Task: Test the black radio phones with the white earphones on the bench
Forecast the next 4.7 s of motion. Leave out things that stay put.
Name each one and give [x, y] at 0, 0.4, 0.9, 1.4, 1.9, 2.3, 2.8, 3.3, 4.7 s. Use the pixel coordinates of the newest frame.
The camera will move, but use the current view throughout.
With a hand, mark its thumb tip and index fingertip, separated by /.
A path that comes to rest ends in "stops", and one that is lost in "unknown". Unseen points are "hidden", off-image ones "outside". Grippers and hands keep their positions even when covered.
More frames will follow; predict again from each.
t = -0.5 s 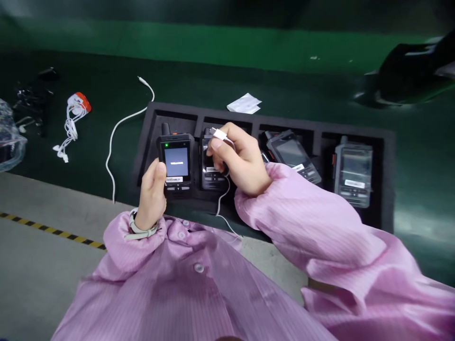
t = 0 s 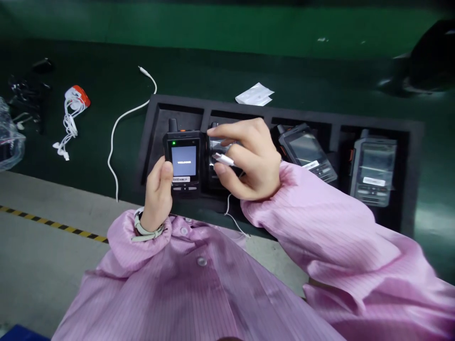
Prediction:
white earphone cable with USB-C plug: [225, 159] [234, 131] [221, 131] stops
right hand: [212, 163]/[222, 171] [221, 140]/[214, 152] [201, 159]/[210, 143] [202, 163]/[212, 143] stops

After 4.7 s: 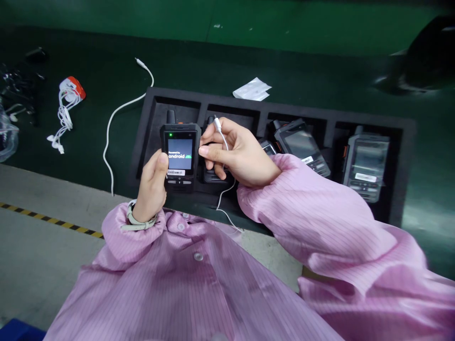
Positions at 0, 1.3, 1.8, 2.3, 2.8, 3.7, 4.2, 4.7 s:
white earphone cable with USB-C plug: [218, 124] [218, 124] [237, 113] [248, 107] [231, 123] [217, 134] [236, 142] [221, 165]
right hand: [198, 156]/[207, 138] [198, 156]/[207, 138] [212, 121]/[222, 131] [224, 112]/[230, 126] [202, 161]/[225, 136] [196, 157]/[214, 149] [221, 146]/[213, 149] [205, 168]/[200, 166]

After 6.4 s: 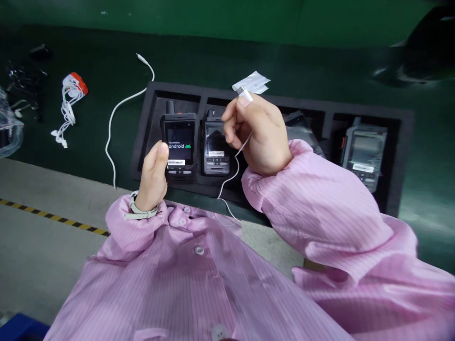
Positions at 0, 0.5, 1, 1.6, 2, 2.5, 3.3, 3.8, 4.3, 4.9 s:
white earphone cable with USB-C plug: [245, 98] [246, 98] [244, 99] [243, 99] [242, 99] [241, 99] [244, 97] [278, 66] [284, 56] [205, 181]
left hand: [163, 142]/[173, 157] [165, 143]/[174, 159] [163, 142]/[175, 157] [164, 143]/[174, 158] [163, 143]/[177, 154] [164, 141]/[177, 154] [164, 141]/[177, 154] [163, 136]/[177, 147] [162, 137]/[173, 148] [163, 143]/[172, 157]
right hand: [232, 90]/[222, 120] [238, 90]/[226, 122] [236, 92]/[224, 123] [236, 90]/[225, 124] [233, 91]/[225, 125] [231, 90]/[223, 125] [237, 86]/[226, 121] [275, 41]/[246, 94] [305, 25]/[246, 93] [195, 187]/[188, 178]

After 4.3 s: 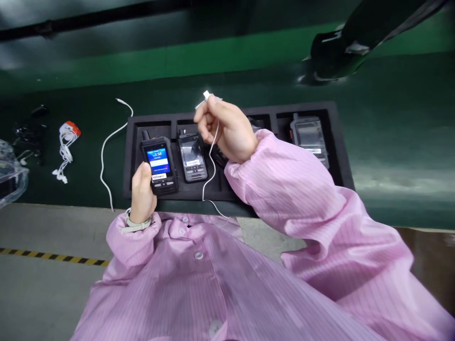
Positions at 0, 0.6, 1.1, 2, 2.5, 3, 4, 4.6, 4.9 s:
white earphone cable with USB-C plug: [208, 98] [184, 189] [186, 181] [186, 197] [190, 196] [186, 195] [187, 194] [186, 195] [184, 194]
left hand: [145, 161]/[158, 168] [147, 165]/[158, 175] stops
right hand: [208, 84]/[196, 120] [175, 195]/[171, 190] [177, 189]/[174, 180] [174, 205]/[175, 190] [179, 204]/[178, 190] [178, 198]/[179, 190] stops

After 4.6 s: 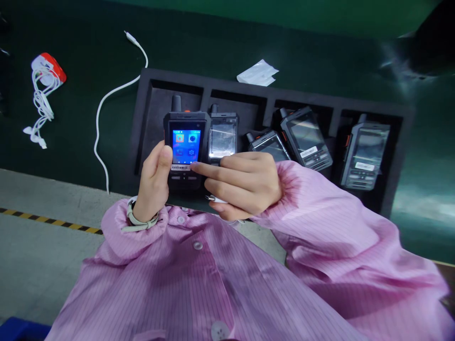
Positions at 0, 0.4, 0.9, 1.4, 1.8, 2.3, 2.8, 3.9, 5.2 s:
white earphone cable with USB-C plug: [218, 199] [217, 198] [219, 202] [219, 201] [215, 191] [226, 184] [214, 181] [239, 187] [220, 190]
left hand: [168, 146]/[172, 164] [168, 148]/[173, 163] [167, 147]/[174, 163] [166, 147]/[173, 163] [167, 147]/[174, 162] [167, 148]/[178, 160] [166, 147]/[176, 160] [166, 147]/[179, 157] [168, 147]/[185, 154]
right hand: [209, 208]/[205, 188] [210, 205]/[204, 187] [210, 210]/[209, 192] [211, 207]/[208, 191] [205, 200]/[202, 182] [216, 193]/[212, 177] [203, 187]/[202, 175] [229, 199]/[211, 179] [208, 200]/[207, 185]

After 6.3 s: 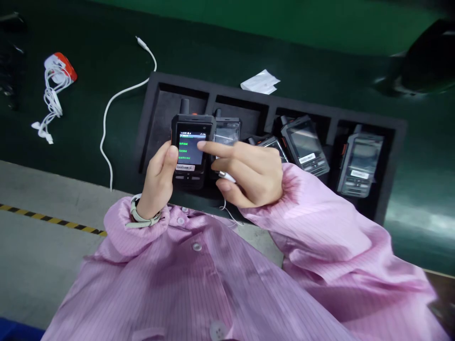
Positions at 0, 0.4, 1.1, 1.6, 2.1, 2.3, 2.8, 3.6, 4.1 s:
black radio phone: [191, 150] [191, 150] [192, 150] [191, 150] [189, 150] [190, 150] [184, 149] [180, 146] [181, 145]
white earphone cable with USB-C plug: [228, 176] [230, 172] [217, 181] [227, 179] [256, 143] [249, 135] [217, 150] [206, 166] [206, 163]
left hand: [173, 146]/[190, 150] [174, 146]/[189, 150] [175, 146]/[190, 148] [176, 146]/[190, 148] [171, 145]/[188, 151] [170, 145]/[187, 151] [165, 142]/[183, 154] stops
right hand: [213, 183]/[208, 175] [216, 178]/[208, 170] [207, 186]/[204, 177] [215, 185]/[208, 176] [248, 154]/[218, 165] [245, 142]/[227, 162] [218, 149]/[232, 175] [205, 167]/[222, 182] [206, 161]/[215, 181]

